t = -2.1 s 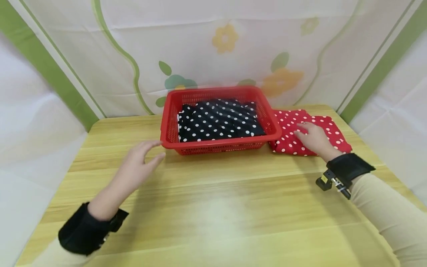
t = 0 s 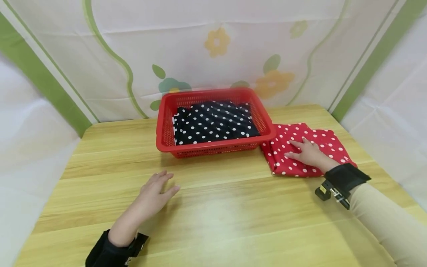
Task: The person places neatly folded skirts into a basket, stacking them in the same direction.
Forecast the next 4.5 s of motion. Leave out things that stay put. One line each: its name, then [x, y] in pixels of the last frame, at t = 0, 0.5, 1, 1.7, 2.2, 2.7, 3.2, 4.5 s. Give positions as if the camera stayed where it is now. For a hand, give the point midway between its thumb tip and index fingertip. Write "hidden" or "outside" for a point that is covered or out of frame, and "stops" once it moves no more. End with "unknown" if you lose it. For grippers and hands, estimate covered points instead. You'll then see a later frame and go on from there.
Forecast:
folded red polka-dot skirt: [306, 151] [307, 161] [308, 173] [297, 184] [291, 187] [284, 190] [266, 192] [237, 195]
right hand: [292, 151] [294, 164] [295, 178] [284, 189] [280, 188] [272, 188] [255, 192] [226, 195]

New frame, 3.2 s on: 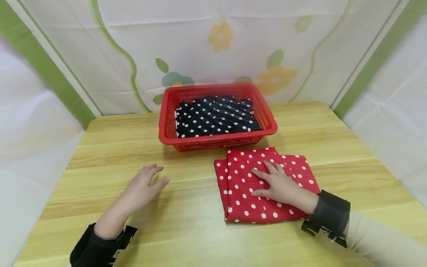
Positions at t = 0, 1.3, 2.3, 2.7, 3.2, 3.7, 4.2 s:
folded red polka-dot skirt: [266, 186] [238, 189] [225, 189] [225, 188] [226, 189] stops
left hand: [165, 174] [167, 177] [172, 188] [179, 188] [172, 184] [166, 181] [166, 176]
right hand: [255, 186] [226, 188] unknown

